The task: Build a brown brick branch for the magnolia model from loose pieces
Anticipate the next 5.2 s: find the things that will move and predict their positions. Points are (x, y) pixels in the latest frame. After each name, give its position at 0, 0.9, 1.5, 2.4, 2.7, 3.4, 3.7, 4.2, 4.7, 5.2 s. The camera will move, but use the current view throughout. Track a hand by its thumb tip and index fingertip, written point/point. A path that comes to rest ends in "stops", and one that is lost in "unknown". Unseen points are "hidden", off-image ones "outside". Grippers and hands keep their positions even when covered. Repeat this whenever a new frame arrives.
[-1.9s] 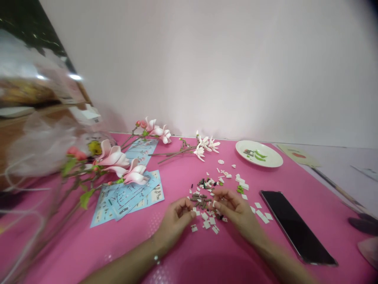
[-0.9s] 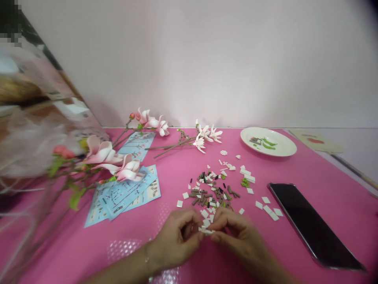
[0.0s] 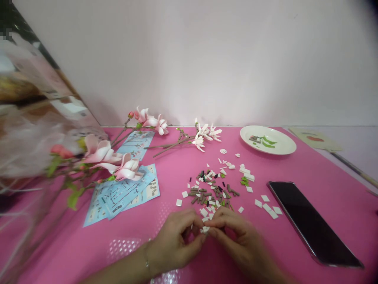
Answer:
white square brick tile: (205, 230) (205, 231) (208, 236) (208, 234) (208, 231) (205, 234) (204, 235) (214, 223) (202, 231) (204, 232)
left hand: (204, 236)/(200, 240) (208, 227)/(199, 235) (210, 231)/(199, 241) (204, 218)/(197, 243) (204, 221)/(198, 241) (210, 236)/(195, 245) (207, 235)/(193, 245) (200, 213)/(198, 227) (183, 193)/(186, 210) (194, 209)/(190, 229)
right hand: (209, 227)/(205, 231) (209, 227)/(215, 240) (210, 229)/(216, 242) (210, 236)/(210, 235) (210, 234)/(210, 235) (210, 228)/(211, 245) (211, 229)/(210, 244) (217, 218)/(218, 225) (211, 227)/(210, 240) (219, 223)/(216, 229)

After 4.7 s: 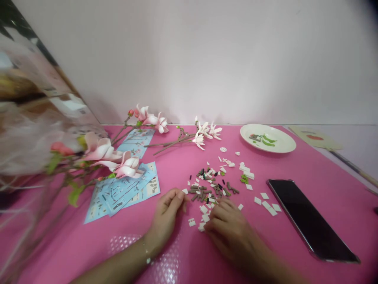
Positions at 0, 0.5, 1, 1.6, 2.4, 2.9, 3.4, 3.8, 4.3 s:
white square brick tile: (202, 227) (204, 228) (204, 228) (192, 247) (192, 247) hidden hidden hidden hidden
left hand: (184, 190)/(187, 207) (194, 206)/(190, 225) (206, 228)/(196, 250) (203, 221)/(212, 220) (199, 221)/(208, 227) (192, 225)/(196, 227) (185, 195)/(193, 211) (189, 201)/(194, 217) (189, 201)/(194, 216)
right hand: (211, 223)/(210, 236) (218, 219)/(216, 225) (222, 221)/(216, 227) (214, 214)/(210, 219) (215, 221)/(213, 229) (222, 222)/(217, 228) (211, 243)/(215, 255) (227, 204)/(225, 220) (244, 195)/(235, 206)

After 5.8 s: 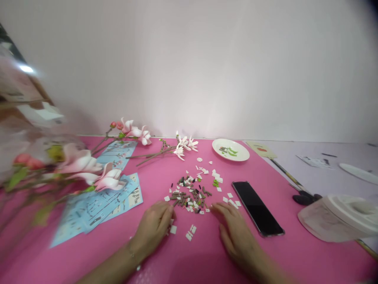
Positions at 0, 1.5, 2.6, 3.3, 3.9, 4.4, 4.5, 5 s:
white square brick tile: hidden hidden (202, 225) (211, 219) (214, 220) (212, 220) (211, 226) (213, 227)
left hand: (172, 205)/(175, 221) (163, 196)/(170, 213) (177, 210)/(176, 229) stops
right hand: (224, 224)/(213, 206) (212, 254)/(190, 238) (225, 229)/(211, 215) (219, 241)/(208, 223) (224, 213)/(218, 202) (227, 236)/(211, 226) (229, 239)/(213, 228) (242, 219)/(229, 209)

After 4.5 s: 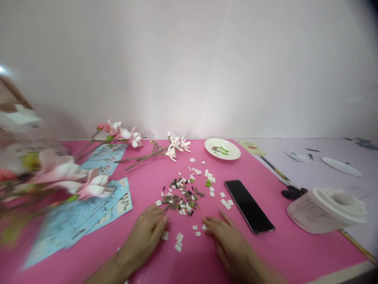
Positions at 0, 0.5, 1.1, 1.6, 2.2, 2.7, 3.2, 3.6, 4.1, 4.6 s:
pile of mixed small bricks: (182, 196) (182, 196) (182, 196) (182, 196) (180, 194) (177, 188) (177, 187) (175, 192) (175, 191) (178, 190)
left hand: (167, 214)/(167, 233) (168, 215)/(167, 233) (167, 215)/(167, 233) (148, 202)/(156, 220) (141, 197)/(152, 217) (138, 193)/(151, 202) (135, 190)/(147, 185) (135, 189)/(146, 186) (135, 189)/(148, 188) (137, 190)/(150, 189)
right hand: (222, 240)/(206, 230) (234, 218)/(222, 208) (230, 216)/(219, 206) (209, 199)/(205, 204) (190, 202)/(182, 201) (175, 211)/(162, 208) (169, 216)/(154, 209) (196, 214)/(180, 219) (199, 218)/(185, 224) (211, 201)/(198, 200)

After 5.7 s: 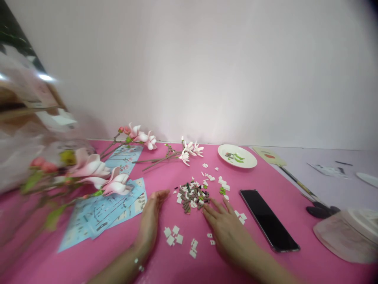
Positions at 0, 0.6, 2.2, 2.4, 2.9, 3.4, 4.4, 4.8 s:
brown brick branch piece: hidden hidden hidden hidden hidden hidden (186, 204) (204, 194)
right hand: (215, 224)/(201, 209) (217, 195)/(205, 185) (180, 191)/(175, 184) (178, 203)/(173, 188) (195, 192)/(188, 185) (208, 195)/(196, 190) (186, 206)/(187, 212) (207, 194)/(207, 197)

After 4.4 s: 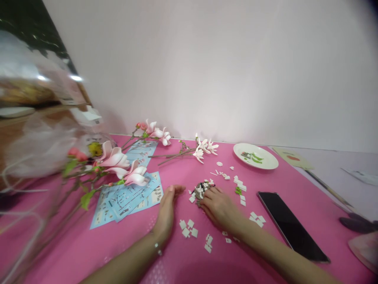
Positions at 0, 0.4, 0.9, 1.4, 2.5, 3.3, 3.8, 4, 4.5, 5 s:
brown brick branch piece: (201, 200) (219, 193) (229, 189) (213, 230) (195, 206) (192, 205) stops
left hand: (173, 188)/(182, 189) (173, 187)/(182, 190) (175, 189)/(183, 190) (209, 230)/(212, 231) (193, 207)/(196, 203) (191, 204)/(194, 201) stops
right hand: (201, 203)/(201, 208) (222, 192)/(222, 196) (232, 190)/(227, 188) (217, 230)/(220, 232) (232, 199)/(226, 201) (230, 200)/(227, 203) (229, 198)/(228, 203) (230, 198)/(228, 203) (230, 199)/(228, 202) (227, 199)/(224, 202)

